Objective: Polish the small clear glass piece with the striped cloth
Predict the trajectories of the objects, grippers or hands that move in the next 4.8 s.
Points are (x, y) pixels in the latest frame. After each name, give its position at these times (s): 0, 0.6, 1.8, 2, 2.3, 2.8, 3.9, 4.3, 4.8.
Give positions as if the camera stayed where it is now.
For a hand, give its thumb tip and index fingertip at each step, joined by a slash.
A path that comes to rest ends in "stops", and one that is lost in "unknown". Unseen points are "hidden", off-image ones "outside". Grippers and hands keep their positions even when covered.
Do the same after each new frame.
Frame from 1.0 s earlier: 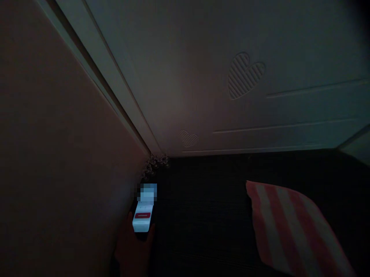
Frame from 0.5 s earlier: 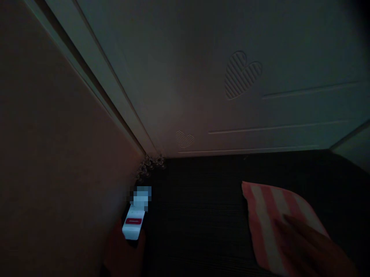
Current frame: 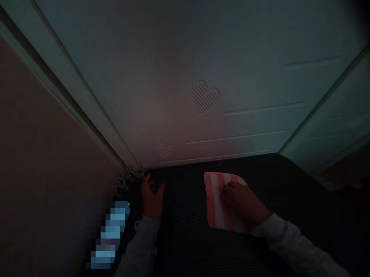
pink and white striped cloth: (225, 202) (225, 202) (225, 202) (225, 202) (225, 202) (225, 202) (222, 193) (219, 198) (214, 198)
small clear glass piece: hidden hidden (153, 177) (154, 179) (153, 181) (155, 175) (210, 198) (210, 203) (205, 199)
left hand: (160, 184)/(148, 176) (132, 184)/(138, 178) (146, 177)/(149, 174) (146, 176)/(150, 175) (147, 176)/(151, 175) (152, 177)/(156, 176) (210, 201)/(211, 195) (211, 207)/(211, 198) (205, 204)/(199, 189)

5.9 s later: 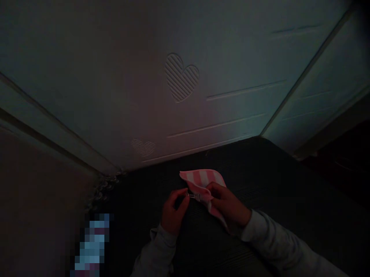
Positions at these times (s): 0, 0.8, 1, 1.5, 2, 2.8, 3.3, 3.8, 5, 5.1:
left hand: (188, 197)/(188, 191) (187, 195)/(187, 190) (189, 197)/(188, 190) (190, 198)/(190, 191) (190, 202)/(192, 193) (191, 205)/(193, 195) (190, 200)/(191, 191) stops
right hand: (203, 199)/(205, 196) (203, 199)/(196, 194) (204, 199)/(195, 196) (206, 201)/(198, 198) (203, 202)/(199, 201) (206, 207)/(200, 203) (205, 203)/(200, 203) (205, 203)/(197, 201) stops

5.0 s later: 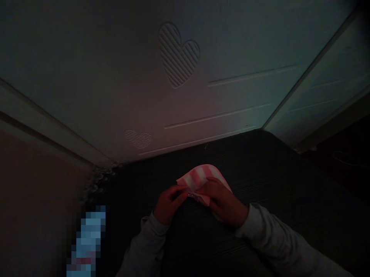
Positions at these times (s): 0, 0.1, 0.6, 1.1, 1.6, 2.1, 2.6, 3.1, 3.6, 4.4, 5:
pink and white striped cloth: (203, 184) (203, 184) (204, 184) (204, 184) (204, 184) (204, 183) (205, 184) (205, 183) (201, 178) (198, 154) (200, 165)
small clear glass piece: (192, 195) (192, 195) (192, 194) (193, 194) (193, 195) (193, 194) (193, 194) (193, 193) (186, 176) (175, 152) (175, 160)
left hand: (186, 194)/(188, 190) (186, 194)/(188, 190) (186, 194)/(188, 189) (186, 193)/(188, 189) (187, 194)/(189, 189) (187, 194)/(189, 189) (187, 195)/(189, 188) (188, 197)/(189, 187) (182, 176)/(181, 170) (163, 156)/(161, 144) (166, 169)/(168, 153)
right hand: (202, 198)/(191, 196) (201, 198)/(192, 196) (203, 197)/(193, 194) (202, 197)/(192, 192) (202, 197)/(193, 193) (205, 197)/(193, 193) (203, 197)/(194, 192) (205, 196)/(197, 193) (196, 177)/(190, 177) (185, 149)/(181, 154) (187, 163)/(186, 165)

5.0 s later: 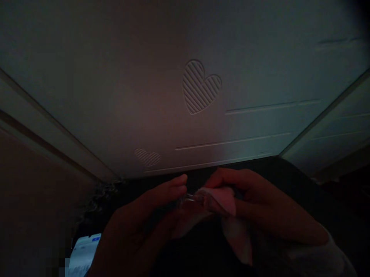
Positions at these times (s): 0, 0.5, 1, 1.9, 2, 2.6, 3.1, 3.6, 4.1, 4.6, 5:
small clear glass piece: (192, 199) (190, 199) (182, 205) (185, 207) (186, 208) (188, 206) stops
left hand: (180, 208)/(185, 189) (181, 206)/(173, 181) (166, 193)/(174, 187) (174, 195)/(177, 190) (175, 196)/(180, 190) (174, 197)/(180, 190) (175, 196)/(184, 190) (173, 197)/(181, 189) (174, 196)/(182, 190) stops
right hand: (205, 203)/(203, 205) (210, 200)/(197, 202) (209, 203)/(192, 206) (211, 206)/(194, 210) (211, 206)/(196, 211) (215, 208)/(197, 210) (215, 207)/(199, 212) (215, 207)/(199, 210) (217, 208)/(199, 211) (213, 205)/(196, 208) (212, 205)/(195, 208)

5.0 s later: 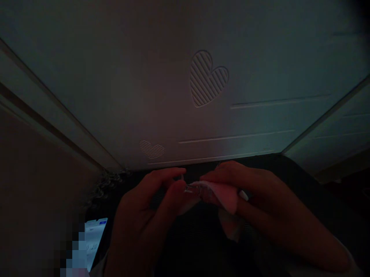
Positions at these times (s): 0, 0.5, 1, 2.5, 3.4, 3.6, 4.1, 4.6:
pink and white striped cloth: (221, 199) (220, 199) (221, 199) (224, 198) (235, 197) (238, 198) (240, 199) (244, 200)
small clear glass piece: (191, 189) (190, 188) (192, 189) (194, 188) (204, 189) (210, 193) (218, 197) (217, 203)
left hand: (179, 179)/(186, 175) (179, 179)/(186, 174) (180, 178)/(187, 175) (185, 183)/(190, 176) (191, 195)/(202, 172) (189, 204)/(207, 183) (188, 209)/(206, 198) (193, 215)/(215, 200)
right hand: (213, 191)/(197, 193) (213, 192)/(195, 190) (216, 192)/(199, 193) (223, 190)/(208, 195) (231, 193)/(212, 187) (230, 192)/(215, 187) (229, 195)/(220, 191) (232, 193)/(232, 197)

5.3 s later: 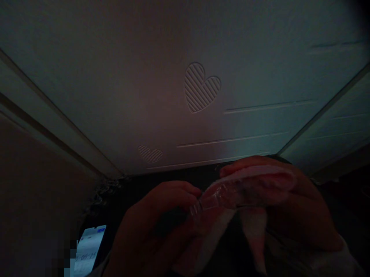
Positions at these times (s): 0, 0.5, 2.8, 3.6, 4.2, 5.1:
pink and white striped cloth: (240, 196) (242, 179) (224, 171) (225, 184) (225, 186) (223, 188)
small clear glass piece: (208, 202) (205, 188) (209, 177) (211, 184) (213, 181) (207, 190)
left hand: (192, 217)/(201, 206) (187, 205)/(188, 189) (187, 198)/(200, 183) (195, 205)/(209, 191) (201, 207)/(219, 195) (207, 204)/(201, 182)
right hand: (239, 185)/(232, 174) (242, 161)/(213, 155) (225, 158)/(209, 151) (213, 162)/(217, 173) (223, 154)/(220, 176) (221, 157)/(220, 176)

